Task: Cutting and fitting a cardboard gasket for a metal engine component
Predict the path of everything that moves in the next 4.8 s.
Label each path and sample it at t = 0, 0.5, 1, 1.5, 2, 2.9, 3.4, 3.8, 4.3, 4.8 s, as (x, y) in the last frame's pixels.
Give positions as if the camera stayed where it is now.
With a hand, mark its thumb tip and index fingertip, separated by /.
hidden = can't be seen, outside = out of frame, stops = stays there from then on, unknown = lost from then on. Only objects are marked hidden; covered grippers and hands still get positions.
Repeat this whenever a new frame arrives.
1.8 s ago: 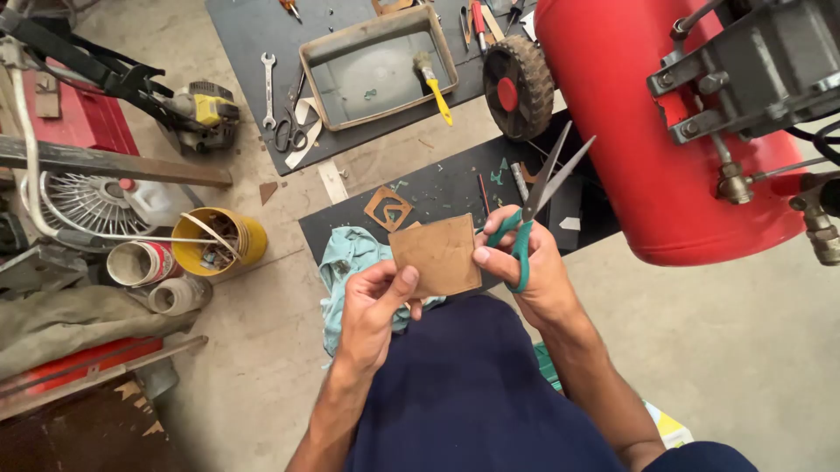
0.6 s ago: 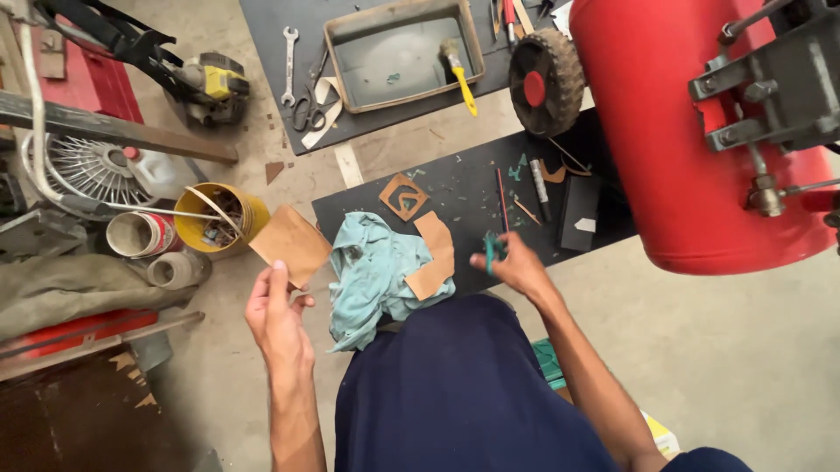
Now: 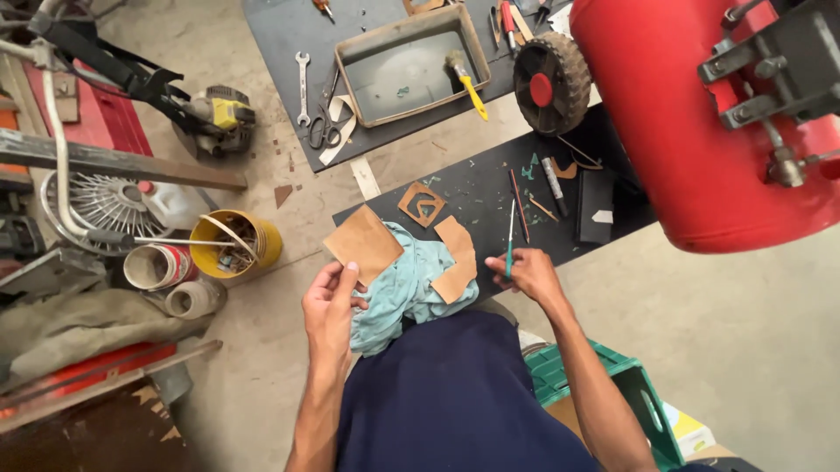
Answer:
square brown cardboard piece: (364, 244) (410, 220) (477, 217) (473, 234) (473, 234) (473, 234) (474, 233) stops
teal-handled scissors: (509, 246) (529, 215) (557, 184) (530, 217) (516, 251) (528, 221) (495, 173) (496, 184) stops
red pencil: (520, 205) (520, 205) (520, 205) (520, 205) (520, 205) (520, 205) (520, 205) (537, 201) (552, 221) (522, 216)
left hand: (353, 266)/(354, 265) (405, 243)/(400, 239) (460, 213)/(456, 206) (475, 223)/(435, 214) (531, 280)/(519, 276) (537, 239)/(536, 245) (503, 180)/(488, 170) (479, 243)/(447, 217) (476, 231)/(461, 219) (481, 244)/(464, 219)
right hand: (486, 263)/(495, 265) (505, 233)/(507, 226) (540, 207)/(541, 198) (520, 236)/(537, 226) (504, 285)/(515, 271) (534, 256)/(530, 244) (526, 226)/(538, 222) (529, 237)/(532, 225) (513, 227)/(513, 223) (491, 223)/(493, 220)

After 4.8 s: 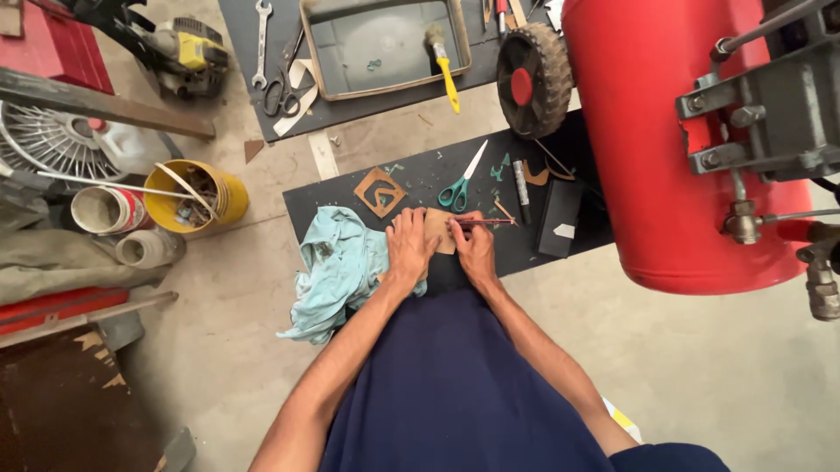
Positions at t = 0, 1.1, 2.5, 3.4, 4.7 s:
square brown cardboard piece: (440, 231) (440, 230) (376, 226) (419, 230) (396, 236)
teal-handled scissors: (465, 180) (465, 180) (474, 279) (478, 310) (452, 274)
red pencil: (482, 222) (511, 202) (497, 195) stops
left hand: (439, 241)/(425, 213) (441, 238)/(438, 226) (381, 226)/(382, 203) (407, 229)/(426, 211) (405, 218)/(404, 221)
right hand: (451, 221)/(455, 218) (493, 221)/(517, 219) (455, 316)/(468, 308) (532, 381)/(468, 366) (503, 319)/(527, 265)

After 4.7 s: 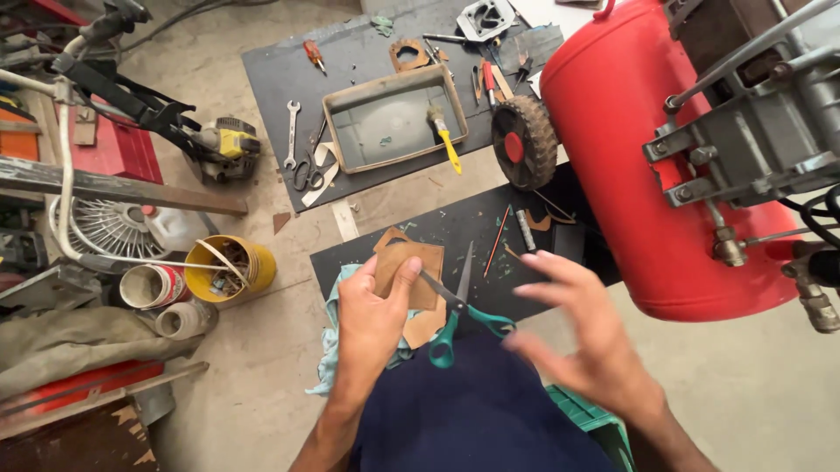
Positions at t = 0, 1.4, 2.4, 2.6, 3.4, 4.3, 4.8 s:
square brown cardboard piece: (409, 274) (433, 267) (445, 271) (446, 270) (396, 260) (398, 263) (408, 263)
teal-handled scissors: (461, 305) (471, 297) (480, 291) (480, 290) (505, 325) (511, 429) (526, 336)
left hand: (416, 259)/(416, 263) (421, 277)/(431, 252) (436, 282)/(426, 248) (435, 276)/(440, 249) (370, 263)/(388, 271) (384, 261)/(397, 267) (386, 263)/(388, 296)
right hand: (509, 341)/(522, 289) (463, 303)/(455, 305) (464, 306)/(459, 288) (458, 299)/(449, 284) (520, 340)/(488, 305) (541, 407)/(509, 425) (537, 363)/(516, 353)

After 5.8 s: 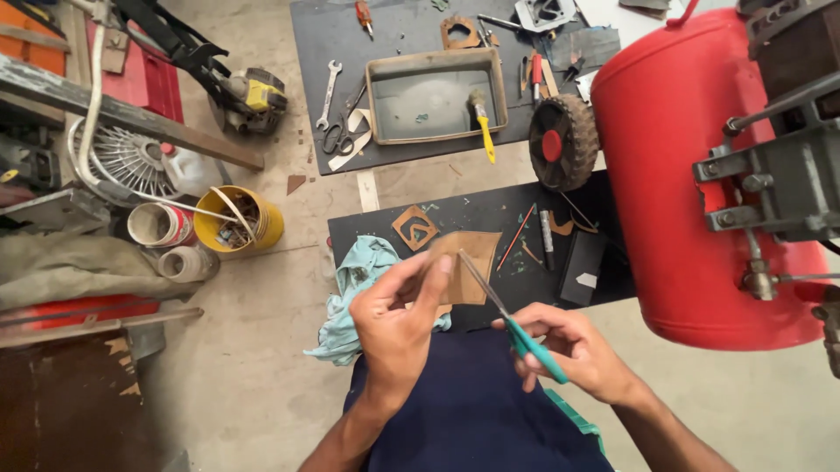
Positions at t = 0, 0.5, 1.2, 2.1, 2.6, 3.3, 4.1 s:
square brown cardboard piece: (461, 266) (469, 267) (458, 260) (452, 212) (465, 216) (473, 227) (477, 226)
teal-handled scissors: (507, 317) (508, 319) (565, 301) (545, 233) (500, 315) (494, 311) (512, 310)
left hand: (447, 266)/(441, 258) (454, 257)/(451, 257) (451, 246)/(448, 232) (436, 233)/(438, 245) (453, 237)/(444, 277) (464, 251)/(459, 284) (466, 246)/(462, 278)
right hand: (517, 361)/(496, 330) (512, 359)/(501, 328) (573, 344)/(550, 302) (496, 265)/(510, 240) (504, 363)/(483, 330) (482, 350)/(483, 325) (505, 345)/(505, 312)

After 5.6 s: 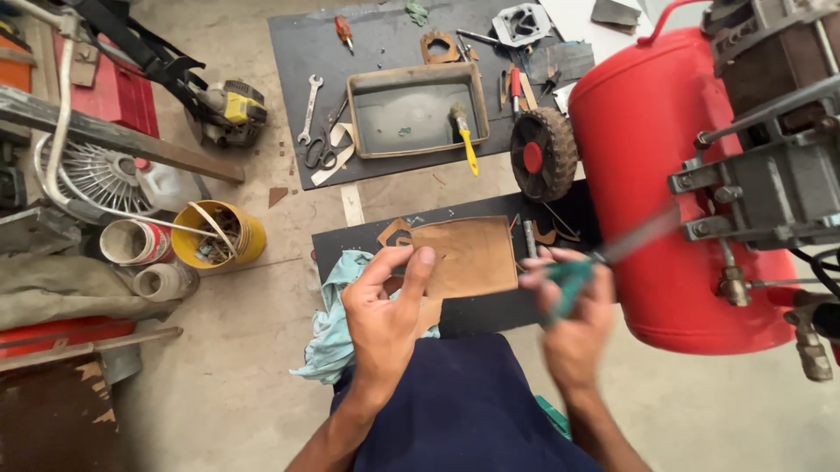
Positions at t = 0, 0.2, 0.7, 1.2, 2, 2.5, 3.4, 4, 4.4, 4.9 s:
square brown cardboard piece: (463, 257) (470, 259) (471, 251) (484, 259) (461, 275) (461, 274) (456, 268) (471, 275) stops
teal-handled scissors: (595, 260) (552, 339) (507, 342) (498, 334) (551, 360) (559, 256) (497, 341) (486, 334) (487, 331) (481, 342)
left hand: (428, 253)/(422, 253) (439, 256)/(436, 256) (440, 260)/(438, 264) (445, 260)/(444, 266) (431, 247)/(439, 241) (455, 264)/(458, 273) (441, 260)/(410, 307) (453, 268)/(440, 309) (457, 271)/(444, 307) (455, 268)/(421, 312)
right hand: (540, 280)/(556, 253) (566, 410)/(523, 376) (519, 396)/(493, 377) (490, 378)/(486, 361) (583, 444)/(532, 399) (496, 281)/(515, 263) (500, 396)/(480, 375) (470, 378)/(472, 367) (466, 372)/(475, 365) (462, 392)/(464, 368)

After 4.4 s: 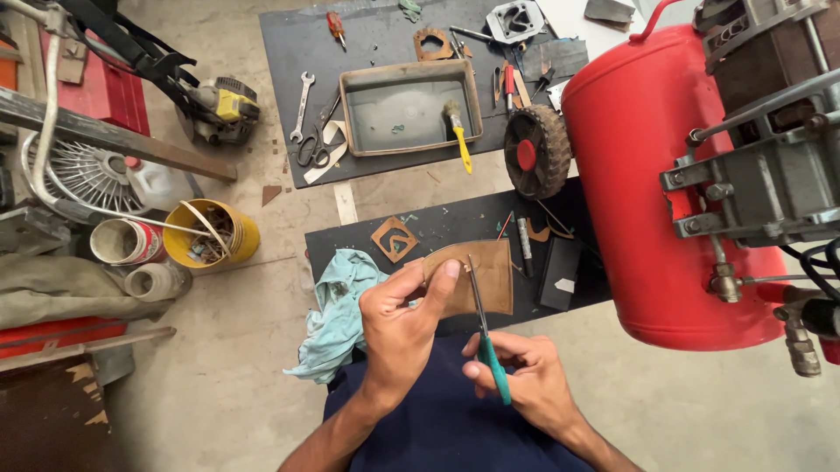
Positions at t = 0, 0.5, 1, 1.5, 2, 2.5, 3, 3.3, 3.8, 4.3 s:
square brown cardboard piece: (469, 277) (468, 278) (464, 294) (437, 270) (440, 266) (447, 270) (449, 270) (449, 270) (435, 265) (416, 273)
teal-handled scissors: (483, 328) (476, 339) (601, 257) (544, 247) (513, 339) (508, 335) (497, 333) (492, 333) (547, 316) (470, 295)
left hand: (452, 267)/(440, 304) (451, 265)/(417, 310) (457, 272)/(454, 282) (453, 258)/(452, 281) (448, 264)/(448, 285) (456, 269)/(447, 301) (456, 267)/(455, 294) (457, 268)/(450, 299) (443, 261)/(449, 270) (422, 267)/(412, 257)
right hand: (462, 369)/(471, 362) (458, 390)/(460, 365) (523, 303)/(544, 263) (476, 269)/(496, 254) (523, 397)/(500, 380) (511, 391)/(495, 374) (479, 375)/(485, 372) (474, 376)/(476, 367) (521, 349)/(526, 322) (461, 322)/(487, 300)

